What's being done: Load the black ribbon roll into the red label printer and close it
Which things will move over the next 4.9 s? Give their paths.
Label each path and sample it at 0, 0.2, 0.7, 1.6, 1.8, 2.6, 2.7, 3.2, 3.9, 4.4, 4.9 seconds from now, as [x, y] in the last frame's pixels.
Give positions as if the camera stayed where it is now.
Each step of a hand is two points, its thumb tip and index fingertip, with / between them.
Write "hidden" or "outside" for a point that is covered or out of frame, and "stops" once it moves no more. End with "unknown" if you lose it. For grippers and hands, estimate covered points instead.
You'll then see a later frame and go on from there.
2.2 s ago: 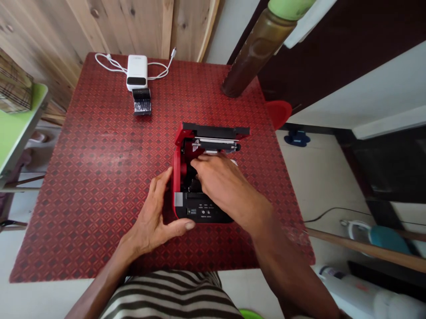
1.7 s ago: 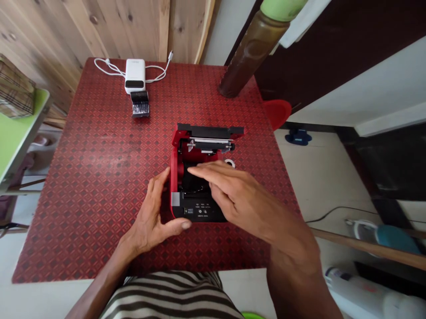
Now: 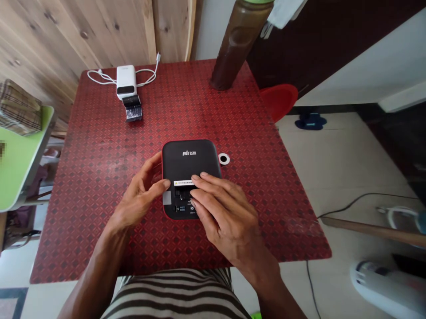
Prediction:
black ribbon roll with white core: hidden hidden hidden [188, 174] [188, 174] [186, 169] [186, 171] [248, 187] [229, 195] stops
black ribbon roll with white core: [223, 159] [223, 159] [223, 159] [223, 159] [223, 159] [223, 159] [223, 159] [223, 159] [223, 159] [222, 159] [251, 193]
left hand: [175, 178]/[171, 153] [173, 178]/[169, 156] [168, 194]/[167, 170] [168, 192]/[165, 169] [164, 191]/[166, 170] [162, 188]/[165, 176] [162, 187]/[165, 175] [161, 186]/[164, 177] [158, 189]/[164, 175] [155, 185]/[163, 176] [162, 185]/[166, 177]
right hand: [197, 195]/[189, 195] [197, 196]/[188, 194] [219, 204]/[214, 192] [220, 209]/[223, 186] [219, 186]/[207, 177] [186, 166]/[182, 168] [187, 169]/[183, 172] [241, 190]/[247, 181] [230, 205]/[225, 179] [219, 164]/[217, 159] [245, 201]/[233, 184]

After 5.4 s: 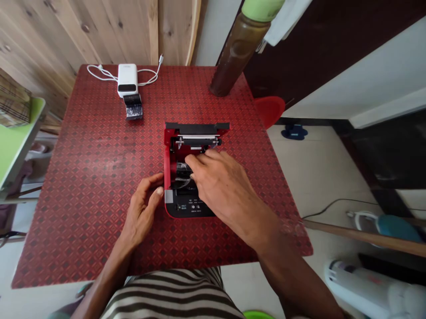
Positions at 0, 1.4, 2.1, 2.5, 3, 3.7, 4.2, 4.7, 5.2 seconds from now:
left hand: [163, 185]/[166, 177] [153, 137]/[157, 129] [172, 175]/[162, 150] [174, 176]/[170, 154] [167, 186]/[166, 166] [169, 188]/[166, 166] [167, 188]/[166, 167] [167, 189]/[165, 168] [179, 209]/[163, 167]
right hand: [199, 170]/[187, 173] [195, 189]/[188, 195] [206, 202]/[196, 199] [202, 196]/[197, 182] [214, 204]/[224, 180] [211, 204]/[224, 180] [209, 203]/[229, 180] [211, 203]/[227, 180] [186, 165]/[176, 164]

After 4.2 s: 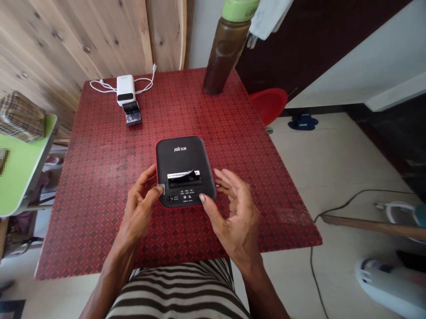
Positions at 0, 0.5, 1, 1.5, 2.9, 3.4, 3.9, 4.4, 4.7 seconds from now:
black ribbon roll with white core: hidden hidden hidden hidden [223, 187] [223, 187] [223, 187] [224, 187] [235, 182]
left hand: [164, 183]/[163, 165] [163, 184]/[162, 165] [176, 202]/[160, 165] [175, 203]/[159, 167] [170, 208]/[161, 171] [170, 207]/[160, 171] [172, 206]/[163, 170] [171, 206]/[154, 170] [172, 205]/[157, 171]
right hand: [203, 194]/[220, 170] [204, 194]/[218, 171] [181, 162]/[173, 162] [181, 158]/[174, 160] [210, 161]/[213, 156] [212, 165]/[212, 152] [214, 163]/[211, 153] [225, 194]/[223, 178] [231, 186]/[232, 179]

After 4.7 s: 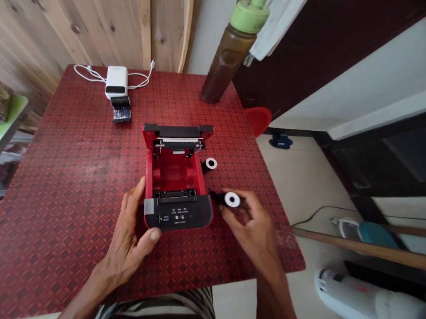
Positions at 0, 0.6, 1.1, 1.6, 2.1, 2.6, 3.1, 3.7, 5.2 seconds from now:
black ribbon roll with white core: [228, 199] [172, 175] [171, 174] [168, 176] [169, 182] hidden hidden hidden [173, 185]
left hand: [157, 224]/[143, 181] [158, 226]/[141, 183] [159, 226]/[142, 182] [159, 225]/[142, 181] [129, 171]/[129, 142] [149, 144]/[154, 158] [157, 179]/[153, 157] [149, 180]/[150, 161] [152, 198]/[152, 165]
right hand: [223, 203]/[224, 194] [184, 175]/[174, 176] [179, 172]/[172, 175] [176, 183]/[169, 196] [182, 191]/[177, 200] [187, 202]/[176, 206] [181, 200]/[177, 203] [191, 211]/[198, 188] [191, 185]/[177, 182]

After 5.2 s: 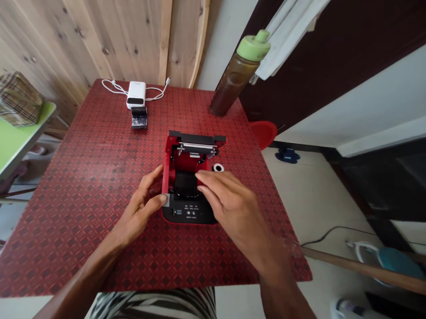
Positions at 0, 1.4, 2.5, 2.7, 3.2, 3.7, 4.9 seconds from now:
black ribbon roll with white core: [186, 183] [237, 200] [219, 207] [219, 207] hidden hidden hidden
black ribbon roll with white core: [218, 168] [218, 168] [218, 170] [244, 169] [194, 176] [184, 178] [186, 181]
left hand: [168, 193]/[167, 165] [164, 191]/[166, 167] [165, 192]/[167, 167] [166, 192]/[165, 167] [168, 193]/[166, 167] [167, 195]/[166, 167] [175, 131]/[167, 145]
right hand: [203, 184]/[191, 180] [234, 206]/[235, 193] [210, 174]/[210, 168] [233, 178]/[234, 168] [204, 183]/[193, 182] [198, 175]/[185, 180] [201, 201]/[187, 208]

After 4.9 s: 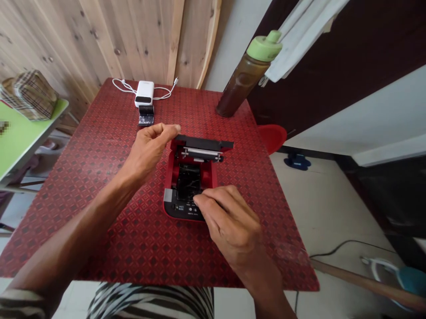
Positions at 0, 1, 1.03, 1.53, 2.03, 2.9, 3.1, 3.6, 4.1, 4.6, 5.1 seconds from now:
black ribbon roll with white core: [190, 177] hidden hidden hidden hidden [188, 177] [188, 177] [186, 175] [187, 171] [190, 173] [276, 152]
left hand: [180, 127]/[172, 141] [179, 180]/[176, 158] [179, 179]/[176, 158] [173, 191]/[173, 163] [173, 188]/[173, 162] [167, 186]/[169, 167] [167, 184]/[170, 167] stops
right hand: [204, 197]/[189, 203] [202, 199]/[193, 191] [202, 200]/[193, 190] [218, 215]/[224, 198] [213, 216]/[224, 199] [217, 196]/[215, 185] [199, 173]/[187, 175] [186, 172]/[180, 172] [188, 170]/[183, 170] [191, 174]/[188, 176] [263, 150]/[272, 154]

